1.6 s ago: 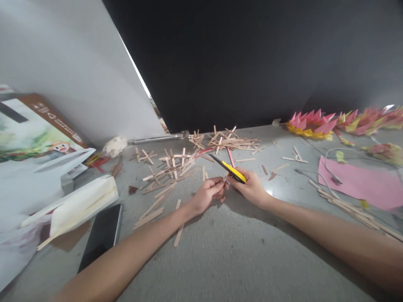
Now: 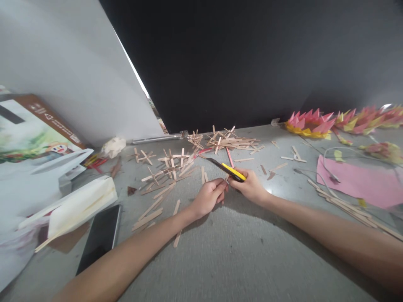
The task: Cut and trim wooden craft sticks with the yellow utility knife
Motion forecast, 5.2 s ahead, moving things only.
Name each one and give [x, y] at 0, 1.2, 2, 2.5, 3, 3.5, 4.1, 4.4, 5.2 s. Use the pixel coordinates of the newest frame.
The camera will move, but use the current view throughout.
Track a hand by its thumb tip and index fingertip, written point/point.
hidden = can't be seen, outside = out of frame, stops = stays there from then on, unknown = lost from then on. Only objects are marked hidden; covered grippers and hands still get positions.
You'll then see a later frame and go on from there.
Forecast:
short wooden craft stick: [226, 180] [208, 169] stops
left hand: [228, 182]/[226, 193] [213, 169]/[209, 181] [224, 186]/[205, 192] [224, 184]/[210, 191] [225, 184]/[212, 191] [225, 185]/[211, 190] stops
right hand: [231, 183]/[232, 184] [229, 174]/[225, 175] [234, 179]/[224, 173] [235, 177]/[225, 171] [236, 176]/[225, 170] [237, 175]/[224, 168] [240, 171]/[231, 162] [236, 177]/[225, 171] [237, 170]/[231, 165]

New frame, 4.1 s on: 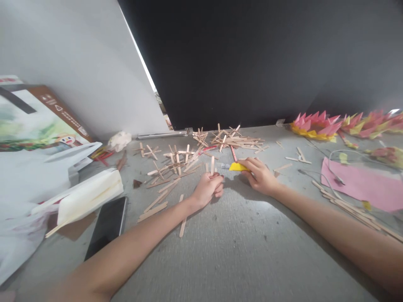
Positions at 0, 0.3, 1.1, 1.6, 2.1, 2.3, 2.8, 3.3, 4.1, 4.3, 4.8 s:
yellow utility knife: [237, 167] [233, 172] [237, 163] [237, 165] [237, 164] [236, 165] [244, 159] [240, 168] [252, 173] [262, 175] [259, 172]
short wooden craft stick: [212, 166] [213, 166] [213, 167] [216, 165] [216, 165] [215, 166] [213, 165] [215, 165] [219, 166] stops
left hand: [228, 179]/[213, 182] [229, 179]/[214, 183] [229, 180]/[213, 184] [216, 164]/[214, 181] [218, 165]/[218, 174] [218, 167]/[218, 173] [220, 170]/[215, 166] [221, 170]/[217, 164] [223, 171]/[218, 171] [223, 171]/[219, 173] [224, 171]/[218, 175]
right hand: [244, 169]/[235, 160] [239, 174]/[229, 168] [241, 168]/[235, 162] [241, 170]/[235, 164] [240, 168]/[236, 165] [240, 168]/[236, 165] [239, 160]/[242, 166] [241, 164]/[233, 159] [239, 169]/[243, 167] [244, 167]/[240, 168] [243, 166]/[244, 163]

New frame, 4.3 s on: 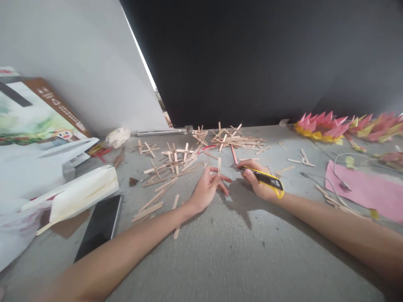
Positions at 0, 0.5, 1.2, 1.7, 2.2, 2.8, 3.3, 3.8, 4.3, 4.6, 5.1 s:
yellow utility knife: [263, 178] [259, 174] [261, 170] [252, 161] [247, 163] [245, 165] [245, 165] [246, 165] [245, 166] [243, 165] [245, 162]
short wooden craft stick: [219, 166] [220, 166] [226, 168] [226, 181] stops
left hand: [222, 172]/[218, 174] [223, 172]/[217, 176] [226, 176]/[223, 182] [225, 185]/[226, 178] [226, 187]/[228, 169] [227, 187]/[225, 170] stops
right hand: [244, 169]/[239, 169] [243, 168]/[244, 164] [240, 172]/[242, 168] [236, 168]/[242, 160] [232, 170]/[240, 166] [231, 172]/[236, 170] [231, 173]/[237, 170] [231, 173]/[237, 171] [231, 174]/[235, 177] [230, 173]/[233, 178] [232, 171]/[237, 174]

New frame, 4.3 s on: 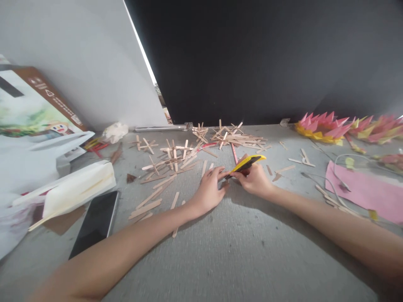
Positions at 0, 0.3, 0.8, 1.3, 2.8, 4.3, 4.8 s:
left hand: [227, 184]/[226, 169] [228, 184]/[226, 169] [226, 185]/[223, 169] [226, 185]/[225, 169] [224, 184]/[224, 170] [224, 183]/[228, 186] [223, 185]/[227, 187]
right hand: [231, 173]/[235, 175] [230, 172]/[233, 177] [232, 170]/[237, 173] [232, 170]/[236, 173] [234, 167]/[239, 168] stops

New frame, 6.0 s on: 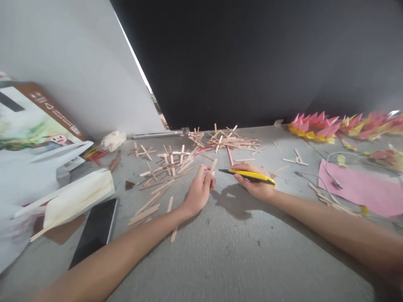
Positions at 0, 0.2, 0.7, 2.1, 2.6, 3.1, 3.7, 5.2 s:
yellow utility knife: [251, 175] [248, 180] [247, 181] [246, 181] [249, 173] [250, 171] [246, 162] [240, 163]
short wooden craft stick: [213, 167] [214, 167] [216, 168] [217, 167] [217, 179] [220, 182] [223, 181] [223, 183]
left hand: [211, 171]/[213, 173] [212, 171]/[214, 171] [214, 172]/[215, 171] [215, 172]/[213, 178] [219, 185]/[213, 195] [218, 185]/[220, 175] [225, 191]/[221, 175] [226, 192]/[221, 174]
right hand: [235, 175]/[230, 171] [234, 180]/[228, 174] [233, 182]/[224, 174] [232, 181]/[224, 174] [235, 169]/[229, 165] [236, 167]/[235, 164] [235, 161]/[236, 165] [230, 166]/[238, 165]

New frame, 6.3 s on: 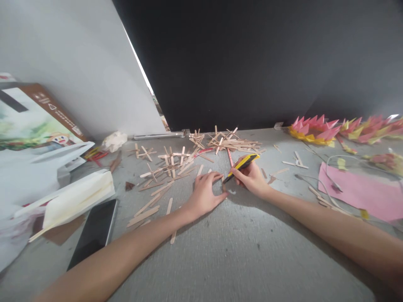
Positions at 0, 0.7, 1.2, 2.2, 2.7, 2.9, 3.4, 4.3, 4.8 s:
left hand: [226, 194]/[221, 177] [226, 194]/[221, 176] [225, 194]/[221, 177] [223, 189]/[225, 180] [224, 192]/[224, 178] [227, 195]/[224, 179] [227, 194]/[224, 180] [222, 186]/[224, 186] [222, 186]/[221, 188]
right hand: [230, 168]/[238, 168] [226, 171]/[235, 173] stops

